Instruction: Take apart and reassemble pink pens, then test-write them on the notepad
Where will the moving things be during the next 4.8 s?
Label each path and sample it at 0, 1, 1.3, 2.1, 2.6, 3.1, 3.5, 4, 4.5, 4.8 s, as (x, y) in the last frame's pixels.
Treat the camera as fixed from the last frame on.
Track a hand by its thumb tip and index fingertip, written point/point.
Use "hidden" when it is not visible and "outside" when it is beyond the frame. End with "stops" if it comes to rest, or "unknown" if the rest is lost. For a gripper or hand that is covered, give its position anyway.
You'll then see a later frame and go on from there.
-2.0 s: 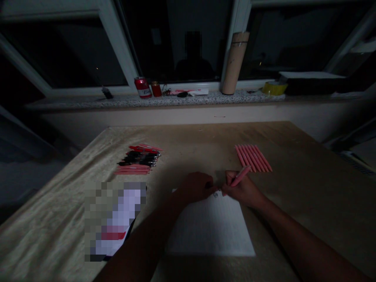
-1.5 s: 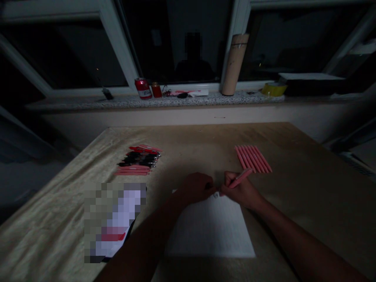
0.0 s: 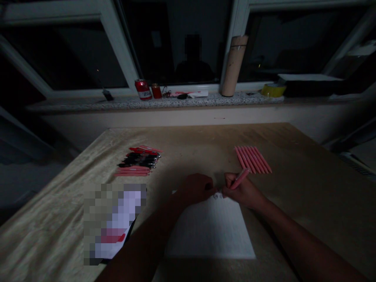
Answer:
pink pen: (239, 180) (242, 174) (228, 193) (225, 196) (230, 191) (223, 162) (221, 162) (224, 164) (222, 165) (222, 167)
left hand: (217, 190)/(210, 191) (216, 187)/(214, 183) (215, 183)/(217, 166) (216, 183)/(218, 168) (211, 176)/(209, 172) (214, 180)/(207, 182) (214, 181)/(207, 184) (216, 183)/(208, 185) (222, 189)/(212, 188) (220, 184)/(212, 185)
right hand: (223, 188)/(232, 190) (225, 183)/(235, 184) (215, 197)/(226, 200) (212, 203)/(221, 207) (218, 178)/(221, 189) (229, 167)/(228, 163) (226, 173)/(220, 166) (225, 173)/(218, 166) stops

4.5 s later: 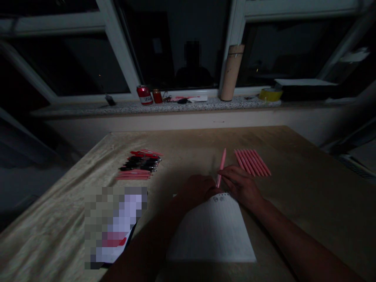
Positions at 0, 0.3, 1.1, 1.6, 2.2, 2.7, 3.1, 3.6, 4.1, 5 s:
pink pen: (222, 168) (222, 170) (267, 157) (263, 163) stops
left hand: (222, 192)/(212, 191) (220, 187)/(212, 188) (216, 184)/(211, 188) stops
right hand: (223, 178)/(215, 174) (224, 177)/(217, 171) (262, 152)/(261, 155) (261, 156)/(259, 158) (260, 155)/(259, 156) (260, 155)/(258, 156) (260, 155)/(258, 156) stops

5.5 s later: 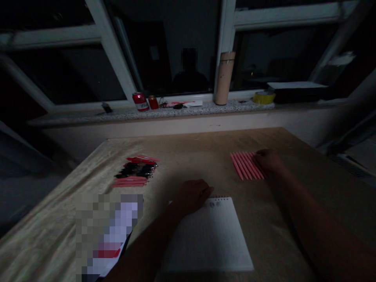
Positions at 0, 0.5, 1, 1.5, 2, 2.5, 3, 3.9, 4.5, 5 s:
pink pen: (128, 186) (128, 186) (128, 186) (149, 183) (172, 180) (197, 177) (208, 171) (209, 175) stops
left hand: (212, 190)/(207, 195) (211, 191)/(206, 194) (161, 179)/(161, 182) (141, 186)/(149, 184) (152, 182)/(153, 184) (201, 159)/(199, 169) (206, 172)/(202, 178) stops
right hand: (255, 155)/(256, 155) (243, 153)/(243, 152) (182, 167)/(181, 166) (146, 187)/(147, 186) (159, 180)/(159, 181) (200, 152)/(197, 158) (213, 152)/(212, 158) (212, 156)/(214, 160) stops

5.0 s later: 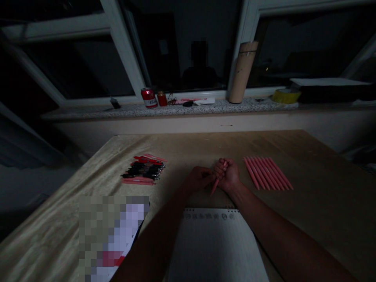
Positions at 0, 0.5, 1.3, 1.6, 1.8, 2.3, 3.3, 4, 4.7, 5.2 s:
pink pen: (219, 178) (219, 178) (219, 177) (219, 177) (219, 177) (219, 177) (210, 162) (204, 165) stops
left hand: (217, 177)/(213, 183) (216, 177)/(213, 183) (217, 177)/(214, 183) (217, 177)/(213, 183) (216, 177)/(213, 183) (217, 178)/(213, 183) (200, 163)/(202, 163) (200, 164)/(201, 165) (197, 161)/(197, 168) (196, 161)/(197, 168)
right hand: (223, 160)/(226, 163) (224, 159)/(225, 163) (224, 157)/(225, 163) (225, 156)/(225, 163) (225, 156)/(225, 163) (225, 156)/(226, 164) (223, 155)/(219, 157) (207, 167)/(206, 166) stops

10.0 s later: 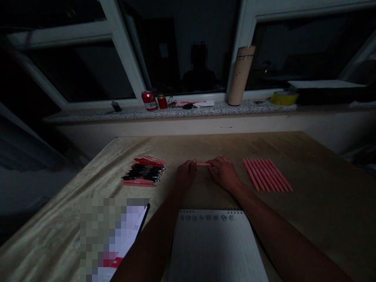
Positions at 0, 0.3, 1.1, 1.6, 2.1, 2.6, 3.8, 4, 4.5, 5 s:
pink pen: (203, 164) (202, 164) (202, 165) (199, 165) (187, 161) (195, 164) (199, 165) stops
white pen refill: hidden hidden hidden (209, 165) (206, 161) (207, 162) (207, 168) (204, 167) (204, 173) (207, 174)
left hand: (196, 160)/(196, 170) (197, 162)/(196, 169) (196, 161)/(195, 169) (192, 159)/(193, 170) (180, 159)/(182, 167) (190, 164)/(190, 166) (201, 168)/(201, 167) (195, 166)/(194, 167) (194, 168)/(191, 169) (199, 172)/(199, 169)
right hand: (208, 167)/(206, 164) (209, 167)/(206, 164) (209, 167)/(206, 164) (209, 167)/(208, 165) (214, 164)/(213, 165) (215, 164)/(214, 165) (211, 168)/(210, 168) (213, 167)/(212, 167) (212, 168)/(213, 168) (211, 163)/(211, 162)

